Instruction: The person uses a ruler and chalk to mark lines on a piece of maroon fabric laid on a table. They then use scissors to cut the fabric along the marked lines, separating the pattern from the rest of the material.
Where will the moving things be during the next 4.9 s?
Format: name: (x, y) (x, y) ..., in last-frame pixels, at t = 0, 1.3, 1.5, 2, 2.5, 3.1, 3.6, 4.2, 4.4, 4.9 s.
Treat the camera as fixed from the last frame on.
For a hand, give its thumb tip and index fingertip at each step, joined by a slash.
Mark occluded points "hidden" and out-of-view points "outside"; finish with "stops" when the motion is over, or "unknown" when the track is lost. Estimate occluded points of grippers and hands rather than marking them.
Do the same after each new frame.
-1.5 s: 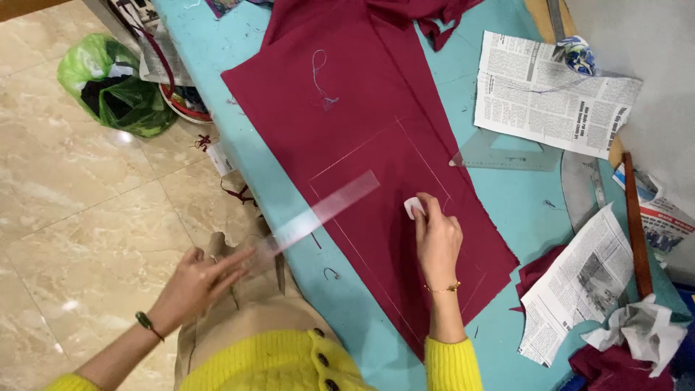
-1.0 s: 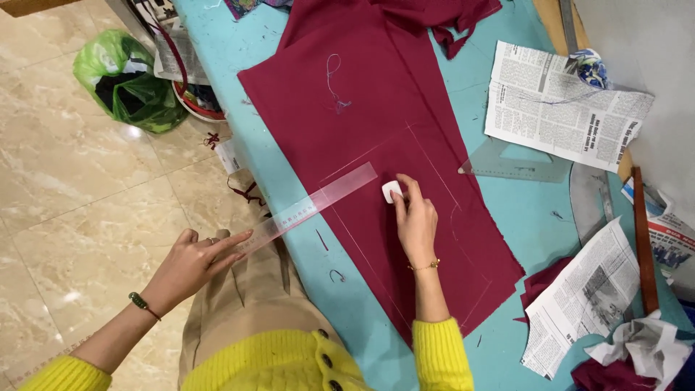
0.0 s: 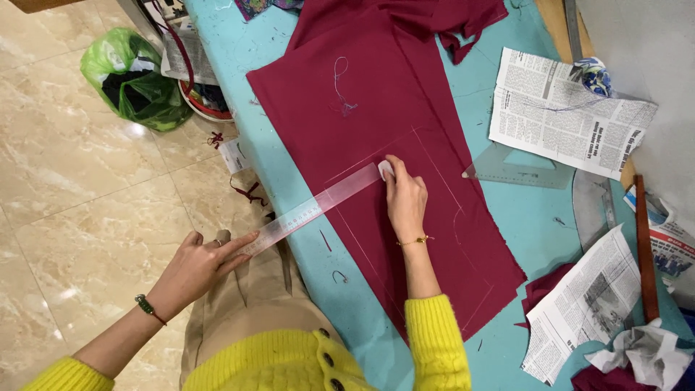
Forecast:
long clear plastic ruler: (248, 248) (365, 181) (372, 182) (375, 187) (375, 182) (373, 178) (373, 178) (376, 184) stops
white tailor's chalk: (386, 169) (420, 280) (437, 282) (439, 281) (438, 281) (435, 274) (384, 156) (448, 275) (463, 295) (416, 279)
left hand: (246, 260)/(254, 238) (364, 181)/(364, 180) (373, 195)/(348, 161) (375, 211)/(377, 177) (375, 209)/(378, 176) (374, 208)/(376, 178) (384, 240)/(390, 210) (381, 247)/(395, 216) (378, 237)/(391, 212) (373, 214)/(383, 192)
right hand: (385, 174)/(386, 160) (432, 283)/(425, 286) (450, 282)/(440, 291) (452, 283)/(442, 290) (451, 283)/(442, 288) (446, 275)/(441, 281) (385, 160)/(387, 146) (452, 276)/(441, 264) (470, 302)/(467, 286) (420, 281)/(421, 284)

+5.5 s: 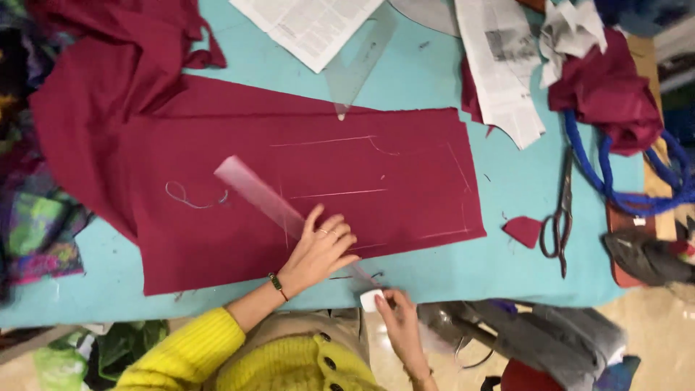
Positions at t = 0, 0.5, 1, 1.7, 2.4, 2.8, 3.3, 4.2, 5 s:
long clear plastic ruler: (335, 256) (369, 277) (369, 274) (368, 275) (406, 249) (324, 176) (255, 227) (238, 219) (244, 218)
white tailor's chalk: (371, 300) (369, 328) (394, 260) (380, 233) (399, 314) (388, 252) (360, 197) (371, 187) (277, 199)
left hand: (359, 257)/(352, 238) (373, 240)/(365, 193) (369, 246)/(364, 195) (368, 248)/(361, 202) (341, 223)/(331, 205) (245, 233)/(236, 214) (209, 237)/(210, 233) (195, 225)/(193, 226) (198, 224)/(197, 224)
right hand: (378, 298)/(378, 303) (377, 328)/(370, 333) (399, 261)/(398, 265) (381, 232)/(382, 235) (407, 317)/(399, 324) (397, 249)/(396, 251) (368, 192)/(366, 192) (376, 189)/(376, 188) (276, 200)/(279, 201)

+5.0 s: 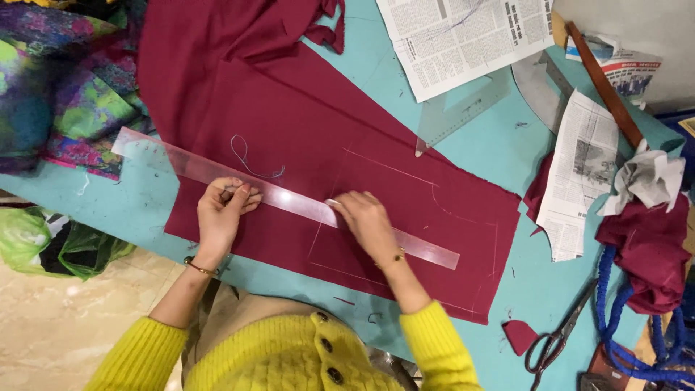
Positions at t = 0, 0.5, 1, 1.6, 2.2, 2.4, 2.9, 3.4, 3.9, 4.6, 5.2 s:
long clear plastic ruler: (288, 201) (288, 201) (281, 204) (275, 210) (282, 211) (284, 212) (280, 208) (279, 208) (287, 209) (265, 210) (293, 102)
white tailor's chalk: (331, 203) (431, 237) (419, 233) (411, 234) (377, 224) (323, 209) (411, 231) (403, 232) (322, 205) (392, 294) (291, 280)
left hand: (246, 187)/(244, 185) (244, 186)/(244, 185) (241, 191)/(238, 190) (240, 200)/(238, 199) (242, 200)/(238, 198) (242, 201)/(239, 198) (241, 199)/(240, 197) (242, 196)/(240, 195) (244, 196)/(243, 195) (227, 196)/(224, 192) (287, 103)/(303, 118)
right hand: (331, 204)/(332, 205) (437, 239)/(436, 242) (423, 238)/(422, 236) (416, 238)/(416, 238) (379, 228)/(380, 230) (322, 211)/(325, 213) (411, 233)/(412, 235) (405, 235)/(406, 236) (322, 208)/(323, 210) (394, 298)/(397, 300) (295, 280)/(298, 283)

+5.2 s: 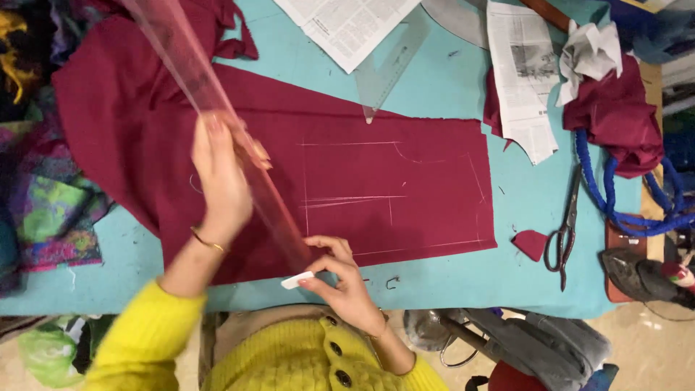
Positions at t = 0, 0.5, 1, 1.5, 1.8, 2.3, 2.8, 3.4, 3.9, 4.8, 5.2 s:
long clear plastic ruler: (223, 119) (261, 179) stops
white tailor's chalk: (298, 280) (349, 266) (344, 256) (335, 252) (333, 229) (319, 202) (313, 212) (312, 198) (321, 193) (404, 234) (401, 218)
left hand: (214, 122)/(238, 130) (295, 187)/(317, 170) (293, 184)/(314, 167) (292, 184)/(312, 168) stops
right hand: (301, 279)/(305, 280) (352, 265)/(351, 268) (347, 257)/(346, 260) (340, 254)/(338, 257) (338, 230)/(341, 232) (328, 213)/(316, 207) (320, 224)/(307, 218) (314, 210)/(306, 207) (316, 207)/(317, 209) (410, 244)/(407, 235) (405, 222)/(404, 213)

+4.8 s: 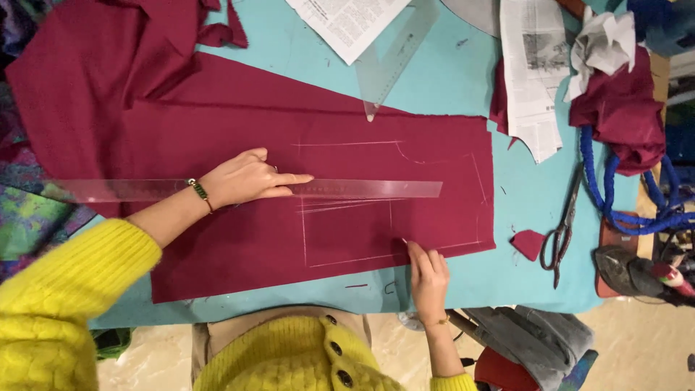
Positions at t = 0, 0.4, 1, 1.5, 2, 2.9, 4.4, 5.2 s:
long clear plastic ruler: (250, 189) (254, 188) (250, 189) (249, 189) (298, 209) (346, 247) (358, 247) (364, 247)
white tailor's chalk: (406, 242) (404, 226) (392, 202) (437, 206) (408, 275) (380, 293) (375, 284) (465, 261)
left hand: (290, 192)/(311, 174) (293, 194)/(312, 178) (292, 193)/(312, 179) (290, 193)/(311, 178) (302, 215)/(326, 196) (346, 251)/(366, 241) (360, 252)/(379, 242) (361, 248)/(377, 240)
right hand: (412, 252)/(410, 244) (408, 230)/(407, 221) (397, 204)/(395, 203) (446, 214)/(441, 212) (414, 281)/(415, 281) (382, 296)/(385, 297) (379, 288)/(382, 287) (468, 268)/(469, 265)

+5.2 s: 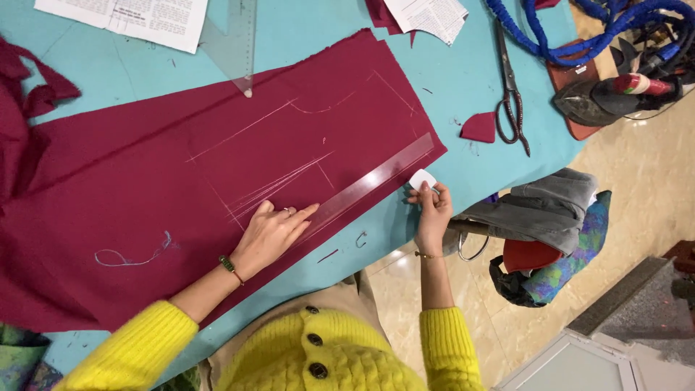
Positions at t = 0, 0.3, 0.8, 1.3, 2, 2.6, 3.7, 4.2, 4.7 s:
long clear plastic ruler: (309, 220) (306, 223) (299, 232) (293, 233) (291, 235) (289, 235) (287, 237) (286, 237) (295, 234)
white tailor's chalk: (422, 180) (421, 181) (421, 183) (420, 182) (418, 182) (418, 182) (417, 190) (379, 223) (344, 226)
left hand: (307, 223)/(319, 208) (303, 225)/(312, 211) (276, 261)/(288, 240) (265, 267)/(278, 246) (273, 265)/(275, 241) (270, 263)/(268, 242) (266, 265)/(264, 244) (265, 268)/(267, 243) (261, 258)/(279, 239)
right hand: (427, 185)/(429, 181) (426, 185)/(428, 182) (425, 185)/(427, 183) (424, 185)/(426, 183) (424, 186)/(425, 183) (422, 185)/(424, 182) (422, 193)/(421, 189) (383, 223)/(379, 223) (349, 225)/(347, 226)

